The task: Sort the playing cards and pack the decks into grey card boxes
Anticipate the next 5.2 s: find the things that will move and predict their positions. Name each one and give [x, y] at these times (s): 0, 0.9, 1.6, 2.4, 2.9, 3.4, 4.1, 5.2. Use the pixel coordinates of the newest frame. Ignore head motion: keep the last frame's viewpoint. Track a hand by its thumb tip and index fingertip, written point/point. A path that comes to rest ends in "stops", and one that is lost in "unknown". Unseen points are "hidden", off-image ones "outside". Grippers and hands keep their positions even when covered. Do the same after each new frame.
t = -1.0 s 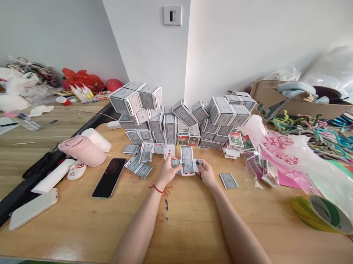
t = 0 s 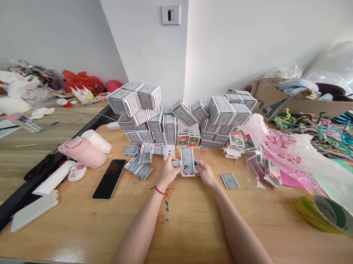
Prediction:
interlocked grey-backed playing card assembly: [185, 161] [185, 161] [186, 160] [183, 172] [183, 172] [181, 174] [184, 158] [191, 154]
red-suited playing card: [196, 165] [196, 165] [196, 162] [189, 159] hidden hidden hidden hidden
left hand: [183, 166]/[178, 162] [183, 166]/[178, 162] [183, 164]/[178, 161] [185, 165]/[187, 160] [185, 166]/[184, 170] unknown
right hand: [195, 164]/[194, 168] [196, 165]/[197, 169] [196, 162]/[195, 166] [191, 164]/[190, 161] [191, 164]/[191, 163] [191, 165]/[189, 166] [194, 161]/[192, 162] [193, 162]/[191, 169]

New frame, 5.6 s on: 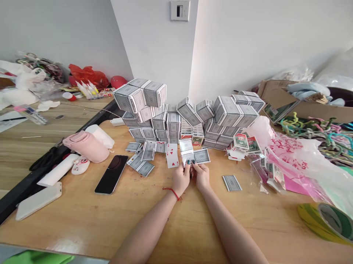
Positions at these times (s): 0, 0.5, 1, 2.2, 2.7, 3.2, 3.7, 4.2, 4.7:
interlocked grey-backed playing card assembly: [192, 154] [190, 153] [171, 148] [175, 152] [176, 152] [175, 151] [180, 155] [179, 154] [185, 165]
low hearts playing card: [172, 155] [172, 155] hidden [195, 164] [193, 167] [190, 170] [193, 174] [193, 172] [205, 163]
left hand: [189, 165]/[190, 171] [184, 163]/[185, 170] [170, 158]/[173, 168] [175, 159]/[174, 155] [176, 158]/[174, 153] [176, 157]/[172, 151] [181, 160]/[176, 153] [179, 159]/[175, 153] [175, 158]/[184, 155]
right hand: [194, 162]/[193, 171] [190, 164]/[188, 168] [176, 163]/[180, 159] [196, 164]/[195, 166] [195, 166]/[193, 168] [192, 167]/[193, 172] [194, 165]/[192, 168] [195, 166]/[194, 166] [206, 160]/[208, 160]

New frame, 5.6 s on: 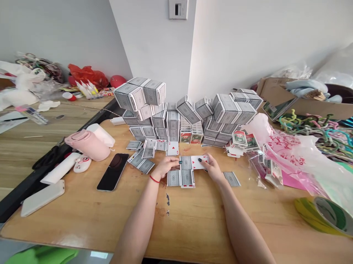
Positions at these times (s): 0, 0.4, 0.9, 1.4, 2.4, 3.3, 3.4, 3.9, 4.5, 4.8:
right hand: [201, 160]/[203, 161] [198, 161]/[200, 162] [196, 159]/[198, 161] [197, 159]/[198, 160] [195, 160]/[197, 162] [195, 160]/[199, 162] [196, 160]/[199, 163] [195, 159]/[195, 161] [191, 166]/[188, 155] [191, 166]/[188, 155]

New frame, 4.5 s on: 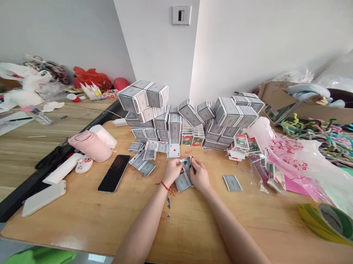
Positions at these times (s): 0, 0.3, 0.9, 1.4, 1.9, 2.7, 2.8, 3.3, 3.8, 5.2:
interlocked grey-backed playing card assembly: [184, 176] [185, 175] [187, 176] [189, 177] [185, 179] [185, 180] [184, 181] [184, 178] [185, 180] [199, 161]
left hand: [186, 163]/[186, 165] [184, 160]/[183, 165] [186, 162]/[187, 160] [188, 165]/[189, 161] [190, 166]/[189, 162] [190, 163]/[189, 162] [189, 162]/[190, 161] [190, 164]/[187, 159] [188, 161]/[187, 160] [178, 160]/[180, 152]
right hand: [192, 169]/[189, 158] [193, 168]/[190, 157] [193, 165]/[188, 163] [194, 167]/[191, 170] [190, 168]/[192, 174] [188, 168]/[191, 174] [188, 168]/[192, 175] [188, 167]/[188, 173] [188, 167]/[191, 175] [203, 160]/[201, 155]

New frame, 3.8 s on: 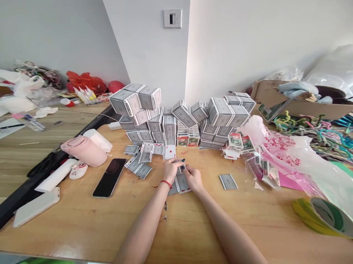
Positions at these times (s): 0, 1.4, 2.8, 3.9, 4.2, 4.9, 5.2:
interlocked grey-backed playing card assembly: [181, 181] [195, 162] [189, 169] [174, 150] stops
ace of hearts playing card: [170, 152] [171, 151] [179, 162] [191, 161] [187, 165] stops
left hand: [184, 162]/[183, 161] [174, 161]/[176, 153] [176, 160]/[179, 156] [170, 156]/[170, 153] [170, 157]/[171, 155] [174, 159]/[172, 154] [174, 160]/[172, 154]
right hand: [184, 168]/[187, 176] [198, 160]/[196, 156] [193, 162]/[193, 164] [192, 164]/[190, 161] [187, 167]/[186, 166] stops

